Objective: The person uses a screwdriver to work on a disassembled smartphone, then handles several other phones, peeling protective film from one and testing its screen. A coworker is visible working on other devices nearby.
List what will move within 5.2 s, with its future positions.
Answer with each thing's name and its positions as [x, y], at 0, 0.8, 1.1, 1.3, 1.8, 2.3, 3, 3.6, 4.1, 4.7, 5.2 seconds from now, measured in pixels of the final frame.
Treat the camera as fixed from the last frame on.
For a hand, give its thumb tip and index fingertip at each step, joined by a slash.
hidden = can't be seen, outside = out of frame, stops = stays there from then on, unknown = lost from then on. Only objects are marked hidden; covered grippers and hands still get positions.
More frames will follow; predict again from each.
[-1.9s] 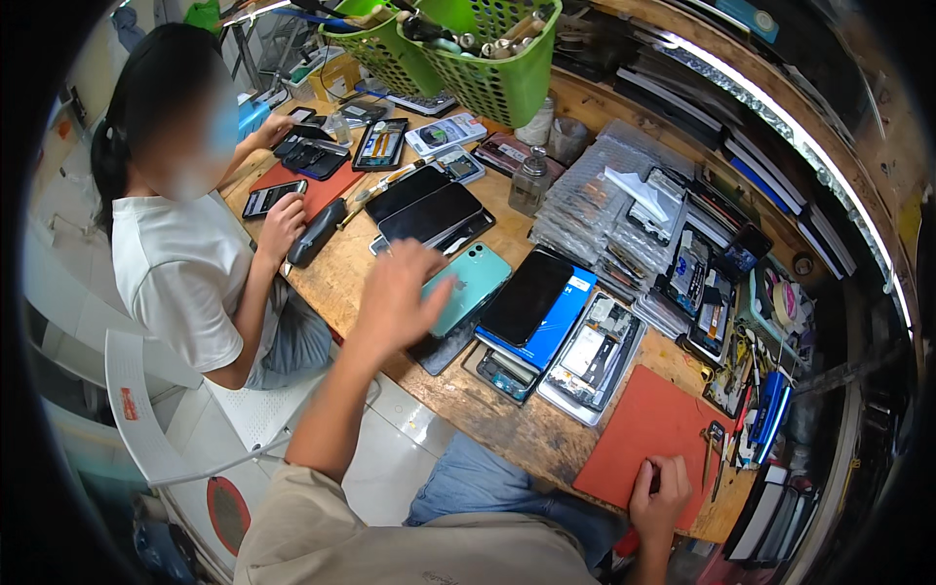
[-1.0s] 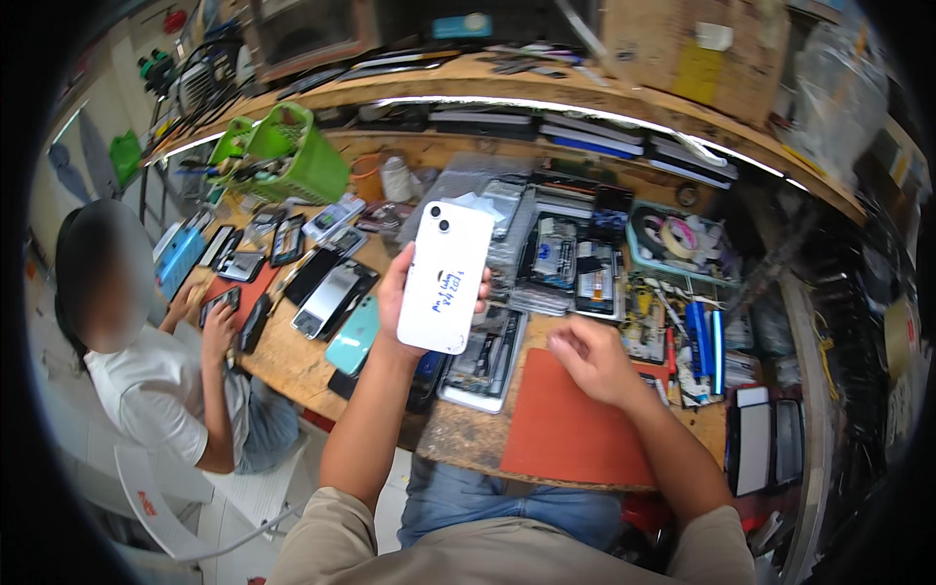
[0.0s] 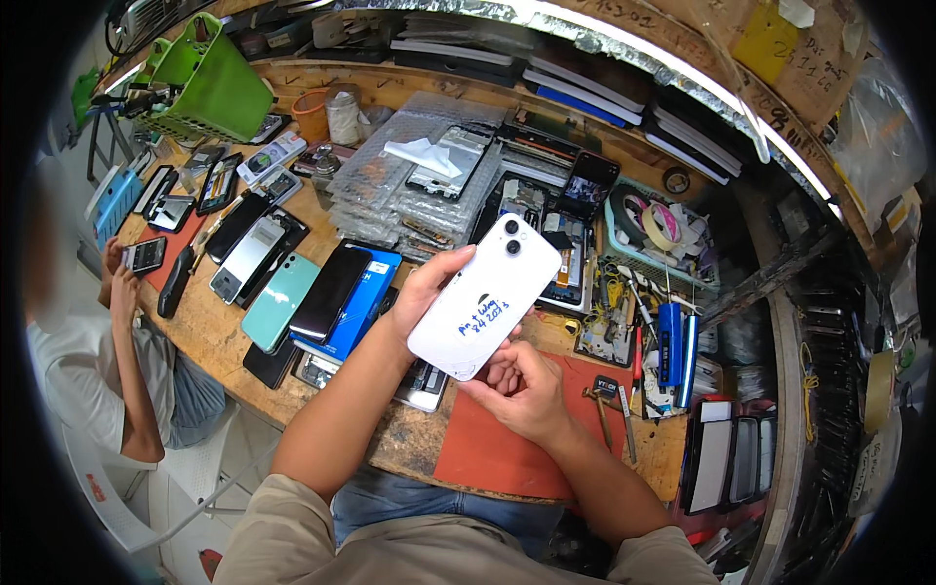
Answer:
white iPhone with blue handwriting on its back: [484, 297] [488, 294] [487, 294] [487, 295] [488, 295] [487, 295] [488, 294] [487, 290] [511, 287] [492, 296] [488, 292]
left hand: [454, 244]/[520, 264] [450, 246]/[521, 260] [449, 247]/[521, 260] [449, 247]/[521, 260] [448, 248]/[521, 260] [449, 248]/[523, 261] [448, 247]/[522, 262] [446, 247]/[517, 251] [440, 225]/[508, 228] [443, 233]/[527, 246] [439, 232]/[521, 246]
right hand: [461, 383]/[487, 366] [465, 382]/[495, 364] [465, 384]/[494, 364] [466, 383]/[495, 365] [465, 383]/[494, 365] [465, 381]/[494, 365] [465, 383]/[494, 365] [467, 376]/[492, 347] [531, 345]/[490, 344] [505, 349]/[486, 349] [549, 334]/[555, 302]

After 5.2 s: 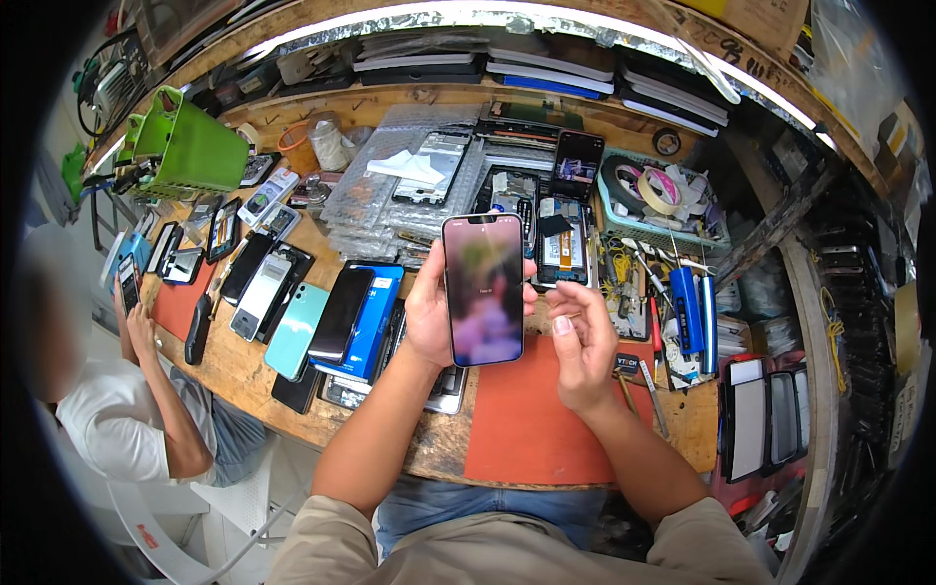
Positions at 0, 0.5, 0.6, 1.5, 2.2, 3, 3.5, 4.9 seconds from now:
white iPhone with blue handwriting on its back: [484, 290] [477, 287] [475, 287] [504, 304] [485, 293] [482, 290] [494, 300] [477, 289]
left hand: [429, 239]/[512, 237] [421, 238]/[502, 232] [419, 237]/[500, 229] [446, 254]/[521, 254] [431, 245]/[509, 243] [430, 242]/[508, 239] [444, 249]/[520, 246] [425, 239]/[502, 232]
right hand: [554, 320]/[557, 287] [517, 374]/[519, 316] [509, 383]/[509, 326] [499, 392]/[500, 328] [505, 385]/[506, 320] [506, 387]/[503, 324] [515, 362]/[524, 295] [498, 390]/[495, 332]

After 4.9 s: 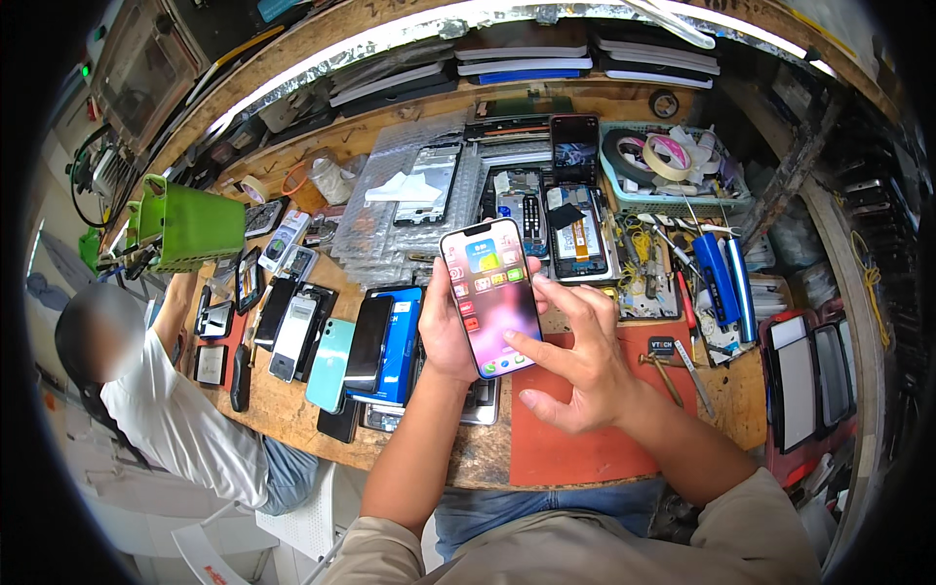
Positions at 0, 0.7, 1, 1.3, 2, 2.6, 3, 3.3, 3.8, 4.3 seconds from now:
white iPhone with blue handwriting on its back: [491, 298] [489, 295] [493, 297] [508, 305] [519, 312] [507, 275] [537, 293] [564, 310] [484, 266] [490, 270]
left hand: [431, 259]/[506, 236] [425, 258]/[505, 237] [430, 258]/[510, 239] [449, 262]/[527, 250] [466, 269]/[538, 259] [456, 262]/[536, 249] [489, 277]/[550, 268] [522, 293]/[576, 291] [432, 262]/[501, 235] [441, 264]/[498, 234]
right hand: [528, 396]/[515, 339] [533, 389]/[518, 328] [533, 386]/[519, 327] [533, 385]/[522, 324] [537, 368]/[546, 280] [537, 351]/[566, 260] [546, 352]/[555, 277] [557, 343]/[570, 263] [558, 341]/[575, 279] [534, 363]/[536, 295]

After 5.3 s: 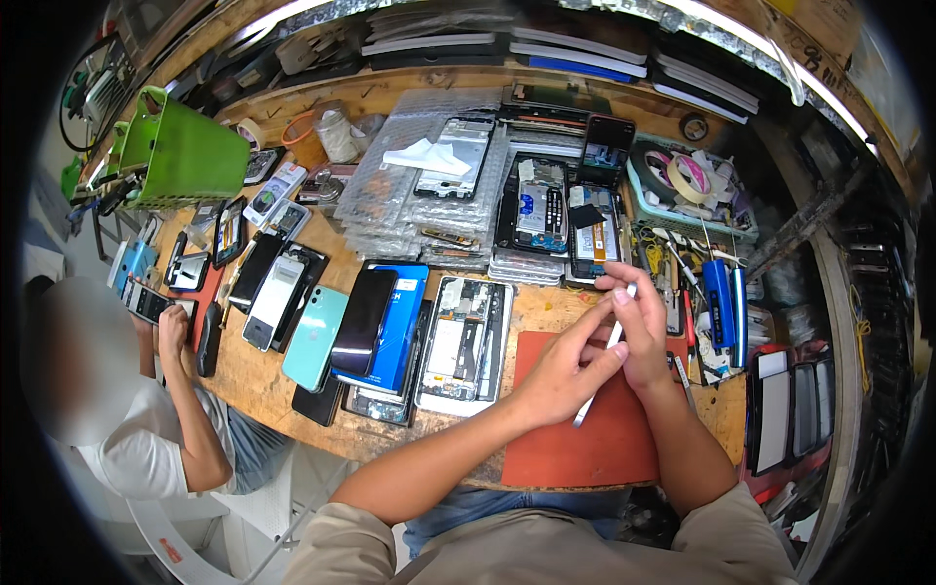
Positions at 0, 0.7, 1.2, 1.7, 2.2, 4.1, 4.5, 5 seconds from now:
white iPhone with blue handwriting on its back: [605, 355] [607, 364] [605, 342] [551, 303] [537, 301] [556, 294] [537, 289] [535, 287]
left hand: [622, 350]/[619, 304] [608, 342]/[606, 333] [601, 322]/[605, 321] [504, 270]/[546, 269] [491, 263]/[533, 258] [513, 257]/[549, 262] [491, 249]/[528, 246] [491, 242]/[526, 240]
right hand: [613, 294]/[607, 268] [601, 298]/[603, 295] [626, 282]/[637, 251] [590, 315]/[588, 274] [563, 334]/[575, 274] [576, 341]/[590, 264] [560, 356]/[582, 265] [551, 337]/[578, 259]

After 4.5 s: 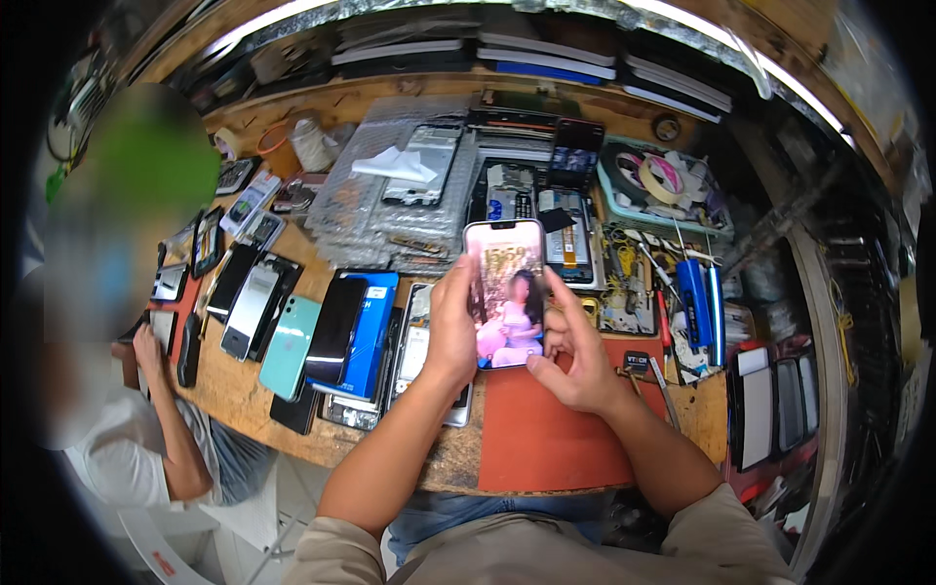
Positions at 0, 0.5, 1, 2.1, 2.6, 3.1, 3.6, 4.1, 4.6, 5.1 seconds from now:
white iPhone with blue handwriting on its back: [506, 294] [504, 292] [507, 300] [521, 303] [548, 297] [541, 291] [542, 277] [534, 293] [546, 303] [545, 298]
left hand: [459, 255]/[496, 252] [458, 249]/[494, 246] [465, 256]/[500, 262] [483, 262]/[517, 279] [524, 265]/[538, 272] [511, 250]/[534, 266] [515, 232]/[547, 237] [493, 245]/[526, 254] [510, 252]/[542, 257] [502, 246]/[540, 248]
right hand: [531, 360]/[551, 269] [522, 341]/[547, 263] [520, 350]/[551, 264] [521, 378]/[529, 313] [538, 345]/[540, 304] [534, 329]/[535, 297] [549, 303]/[539, 281] [575, 310]/[575, 294] [545, 365]/[558, 293] [551, 362]/[557, 289]

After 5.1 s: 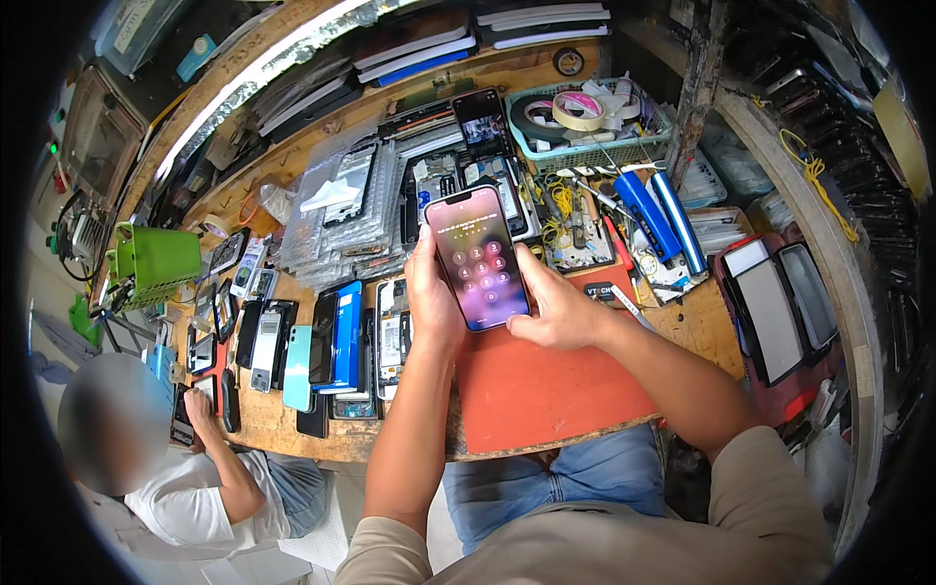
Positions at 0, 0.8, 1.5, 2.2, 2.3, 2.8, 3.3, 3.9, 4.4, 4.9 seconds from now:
white iPhone with blue handwriting on its back: [478, 259] [411, 237] [472, 250] [470, 229] [476, 230] [473, 233] [438, 236] [453, 220] [465, 227] [487, 219]
left hand: [421, 227]/[460, 217] [356, 236]/[405, 192] [417, 232]/[478, 206] [502, 249]/[421, 196] [508, 256]/[411, 199] [511, 258]/[402, 202] [387, 225]/[432, 197] [397, 229]/[475, 204] [413, 233]/[481, 210] [509, 257]/[374, 219]
right hand: [504, 316]/[492, 248] [527, 235]/[541, 244] [525, 280]/[524, 248] [539, 270]/[549, 199] [564, 243]/[567, 186] [576, 220]/[556, 193] [533, 258]/[530, 221] [504, 289]/[517, 271] [531, 272]/[536, 248] [580, 204]/[582, 196]

